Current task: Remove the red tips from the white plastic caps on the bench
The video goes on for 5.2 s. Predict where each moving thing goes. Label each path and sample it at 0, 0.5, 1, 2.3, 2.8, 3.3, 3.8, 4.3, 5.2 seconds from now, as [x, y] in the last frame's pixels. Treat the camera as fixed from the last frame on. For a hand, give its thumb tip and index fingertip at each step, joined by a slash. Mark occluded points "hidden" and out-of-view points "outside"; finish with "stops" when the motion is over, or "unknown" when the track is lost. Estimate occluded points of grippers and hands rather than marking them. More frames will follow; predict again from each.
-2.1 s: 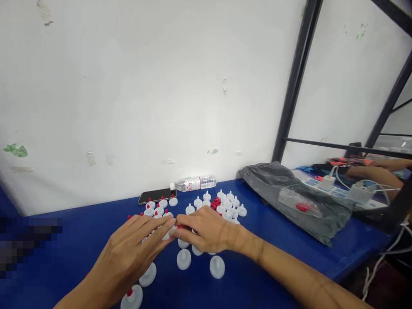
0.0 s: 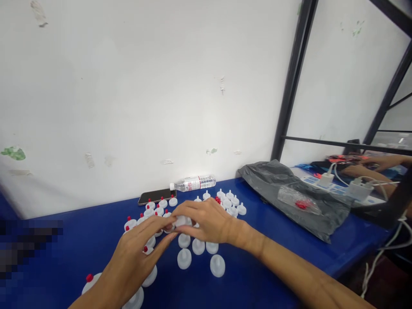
white plastic cap: [180, 222] [206, 203] hidden hidden hidden hidden hidden hidden hidden
white plastic cap: hidden [169, 226] [169, 226] [169, 226] [169, 226] [175, 230] [168, 225] [166, 228] [158, 220]
small red tip: hidden [168, 220] [168, 220] [168, 220] [171, 219] [174, 218] [177, 217] hidden hidden
left hand: [173, 235]/[175, 222] [179, 269]/[185, 265] [175, 258]/[184, 250] [167, 236]/[174, 237] [157, 223]/[164, 217] [156, 224]/[168, 219] [170, 233]/[170, 217] [166, 234]/[169, 219] [160, 225]/[160, 211]
right hand: [174, 231]/[173, 218] [199, 192]/[201, 191] [206, 208]/[207, 208] [209, 210]/[205, 212] [176, 228]/[167, 221] [175, 232]/[168, 229] [172, 224]/[167, 218] [175, 225]/[175, 223] [217, 192]/[213, 191]

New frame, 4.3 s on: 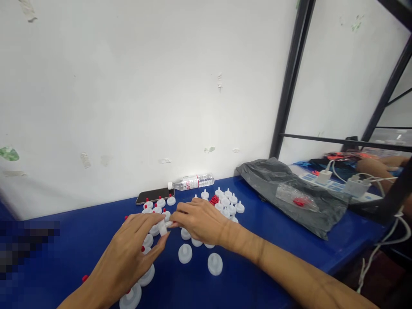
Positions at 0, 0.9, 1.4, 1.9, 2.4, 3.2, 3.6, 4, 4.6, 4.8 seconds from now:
white plastic cap: [163, 227] [155, 219] [161, 219] [165, 227] [198, 241] [198, 262] stops
white plastic cap: hidden hidden hidden hidden hidden [156, 229] [168, 224] [171, 221] [158, 226] [162, 233]
left hand: [163, 233]/[166, 218] [156, 224]/[157, 210] [161, 226]/[165, 210] [166, 233]/[169, 217] [158, 230]/[170, 216] [153, 227]/[160, 223] [159, 225]/[164, 223] [168, 230]/[167, 206] [171, 231]/[163, 219] [173, 236]/[165, 227]
right hand: [172, 224]/[172, 222] [215, 190]/[211, 190] [205, 191]/[212, 196] [173, 227]/[179, 225] [201, 229]/[215, 224] [186, 226]/[202, 230] [175, 230]/[177, 215] [170, 232]/[165, 212] [169, 232]/[169, 219] [174, 230]/[174, 228]

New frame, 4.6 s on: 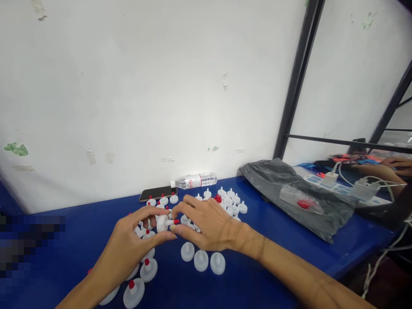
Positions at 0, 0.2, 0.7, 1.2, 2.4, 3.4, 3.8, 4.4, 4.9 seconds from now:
white plastic cap: [162, 223] [166, 231] [147, 230] [161, 224] [165, 234] [196, 191] hidden hidden hidden
white plastic cap: hidden hidden hidden hidden hidden hidden hidden [153, 205] [165, 230]
left hand: [175, 229]/[167, 217] [177, 234]/[168, 224] [161, 225]/[151, 237] [165, 228]/[172, 219] [171, 236]/[169, 208] [146, 213]/[153, 205] [145, 212]/[152, 206] [157, 216]/[156, 199] [168, 229]/[168, 226]
right hand: [173, 229]/[173, 217] [178, 228]/[177, 226] [210, 178]/[207, 180] [214, 200]/[214, 199] [177, 228]/[181, 231] [197, 185]/[202, 188] [185, 185]/[191, 187] [161, 194]/[166, 197] [173, 224]/[179, 228]

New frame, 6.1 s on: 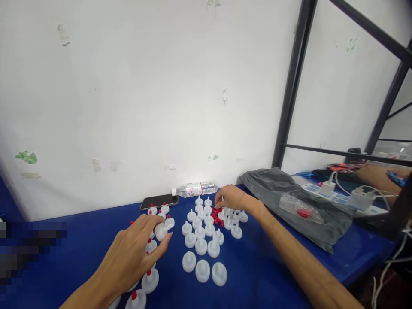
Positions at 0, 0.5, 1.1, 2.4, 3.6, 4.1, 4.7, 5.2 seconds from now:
white plastic cap: [161, 231] [166, 231] [184, 202] [187, 208] [187, 208] hidden hidden hidden
white plastic cap: [169, 222] [169, 222] [169, 222] [166, 230] [164, 229] [169, 216] [176, 218] [180, 220]
left hand: [165, 231]/[163, 224] [171, 234]/[167, 224] [165, 231]/[166, 220] [169, 232]/[168, 223] [167, 231]/[169, 215] [162, 227]/[164, 204] [147, 215]/[156, 206] [158, 220]/[157, 208]
right hand: [217, 207]/[217, 206] [179, 228]/[185, 226] [187, 200]/[193, 207] [169, 227]/[174, 231] [212, 203]/[212, 202] [166, 213]/[178, 215] [162, 218]/[162, 212] [156, 210]/[159, 209]

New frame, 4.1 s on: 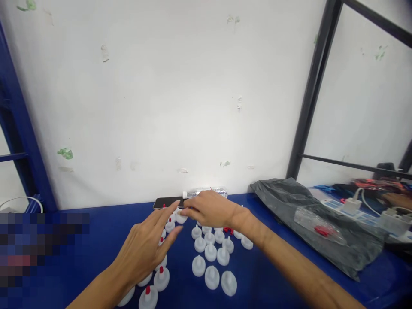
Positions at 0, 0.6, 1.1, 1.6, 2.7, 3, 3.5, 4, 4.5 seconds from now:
white plastic cap: [182, 217] [187, 221] [191, 223] stops
white plastic cap: hidden hidden [168, 218] [168, 227] [174, 227] [173, 225] [191, 208] hidden hidden
white plastic cap: hidden hidden hidden hidden hidden hidden [173, 218] [173, 218] [180, 226]
left hand: [176, 228]/[178, 205] [162, 214]/[169, 207] [171, 220]/[170, 208] [174, 225]/[172, 227] [178, 230]/[178, 211] [178, 230]/[175, 209] [167, 218]/[169, 206] [166, 218]/[171, 209] [167, 220]/[169, 210]
right hand: [180, 215]/[189, 218] [174, 219]/[173, 213] [170, 211]/[172, 210] [176, 221]/[181, 228] [201, 215]/[207, 213] [176, 223]/[187, 228] [193, 203]/[194, 206] [178, 211]/[176, 207] [179, 221]/[176, 220]

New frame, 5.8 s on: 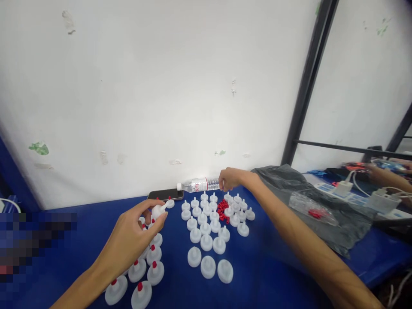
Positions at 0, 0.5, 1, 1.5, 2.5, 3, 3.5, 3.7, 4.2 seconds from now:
white plastic cap: [158, 211] [163, 214] [170, 214] [182, 226] stops
white plastic cap: hidden hidden hidden hidden [158, 208] [156, 207] [146, 206] [161, 213] [166, 218]
left hand: [166, 211]/[162, 206] [171, 216]/[166, 206] [171, 216]/[166, 206] [155, 209]/[159, 207] [166, 209]/[161, 201] [166, 209]/[157, 225] [159, 202]/[156, 213] [170, 212]/[165, 207] [174, 219]/[168, 207]
right hand: [221, 189]/[221, 187] [214, 193]/[216, 190] [173, 210]/[184, 216] [177, 219]/[191, 219] [163, 202]/[161, 201] [174, 200]/[170, 206] unknown

